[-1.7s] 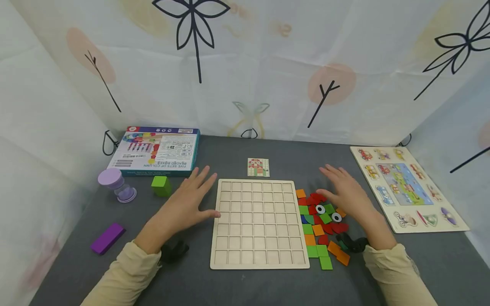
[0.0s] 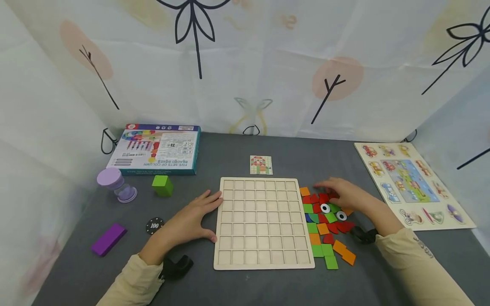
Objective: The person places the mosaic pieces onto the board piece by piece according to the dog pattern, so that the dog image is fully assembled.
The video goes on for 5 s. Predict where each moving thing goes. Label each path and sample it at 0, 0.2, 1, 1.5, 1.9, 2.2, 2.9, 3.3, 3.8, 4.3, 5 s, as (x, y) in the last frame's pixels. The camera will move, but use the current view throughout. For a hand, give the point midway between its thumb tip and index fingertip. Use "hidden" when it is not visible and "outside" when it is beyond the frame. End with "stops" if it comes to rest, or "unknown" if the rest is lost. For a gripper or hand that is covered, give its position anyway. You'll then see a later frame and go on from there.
red quarter-circle tile: (323, 198) (323, 198) (319, 187) (245, 182) (239, 184) stops
orange square tile: (305, 191) (305, 191) (305, 191) (305, 191) (305, 191) (305, 191) (303, 190) (298, 182) (252, 181) (249, 183) (249, 184)
right hand: (318, 194) (317, 196) (314, 191) (243, 186) (234, 187) (242, 182) (296, 192) (290, 185) (245, 185) (242, 187) (320, 190)

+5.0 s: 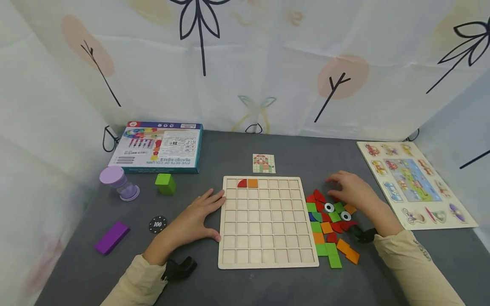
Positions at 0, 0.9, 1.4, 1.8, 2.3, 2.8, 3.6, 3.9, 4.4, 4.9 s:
red quarter-circle tile: hidden (314, 182) (266, 178) (262, 180) stops
red quarter-circle tile: (310, 199) (310, 199) (310, 199) (310, 199) (310, 199) (310, 199) (310, 196) (311, 192) (255, 184) (232, 191)
right hand: (323, 189) (307, 185) (258, 184) (254, 185) (254, 186) (301, 183) (305, 196) (305, 194) (251, 187) (227, 194)

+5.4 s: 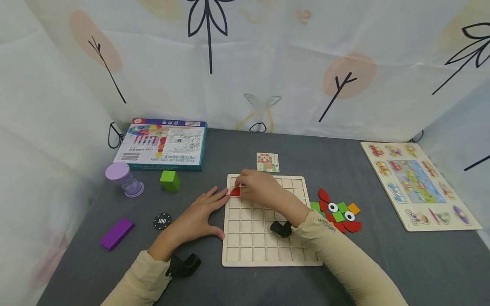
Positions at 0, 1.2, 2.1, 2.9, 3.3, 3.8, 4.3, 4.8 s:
green square tile: (315, 207) (315, 206) (293, 195) (235, 201) stops
red quarter-circle tile: (323, 195) (323, 195) (323, 195) (323, 195) (323, 195) (323, 192) (320, 192) (291, 192)
right hand: (235, 193) (313, 207) (287, 198) (229, 203) (261, 194) (319, 194) (315, 196) (284, 197)

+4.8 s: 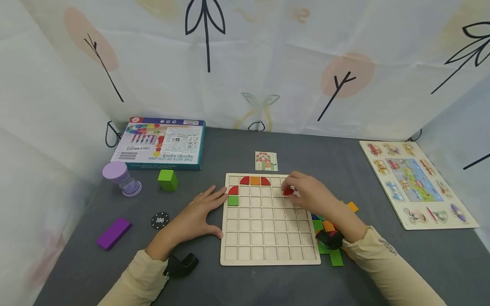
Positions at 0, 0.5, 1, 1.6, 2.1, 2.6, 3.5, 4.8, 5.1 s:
red quarter-circle tile: (289, 191) (232, 211) stops
round white eye tile: (331, 206) (331, 206) (331, 206) (331, 206) (331, 206) (331, 205) (246, 190) stops
right hand: (282, 196) (229, 214) (226, 215) (281, 193) (328, 202) (327, 207) (241, 192) (323, 198) (321, 197)

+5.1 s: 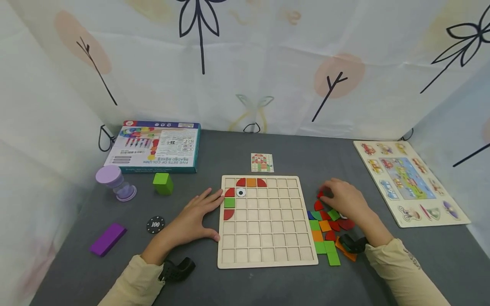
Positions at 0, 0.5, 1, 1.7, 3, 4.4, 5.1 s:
red triangle tile: (322, 194) (270, 189) (252, 192) stops
round white eye tile: (343, 214) (343, 214) (343, 214) hidden (315, 200) (263, 193) (263, 193)
right hand: (317, 197) (266, 192) (248, 193) (293, 196) (310, 202) (308, 199) (309, 206)

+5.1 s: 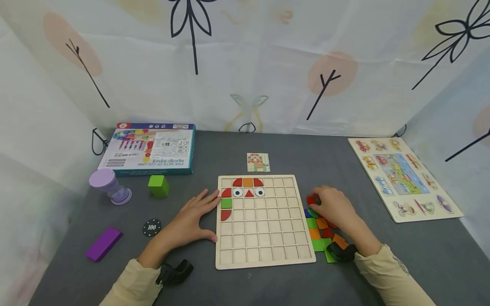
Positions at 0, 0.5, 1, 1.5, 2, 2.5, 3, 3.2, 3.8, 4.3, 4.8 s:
red quarter-circle tile: (311, 200) (300, 191) (248, 198) (240, 202) stops
red quarter-circle tile: hidden hidden (339, 224) (339, 224) (339, 224) hidden hidden hidden (336, 223) (337, 223) (279, 211)
right hand: (306, 204) (293, 195) (241, 200) (235, 201) (234, 202) (278, 193) (320, 214) (318, 214) (328, 228) (330, 228) (278, 216)

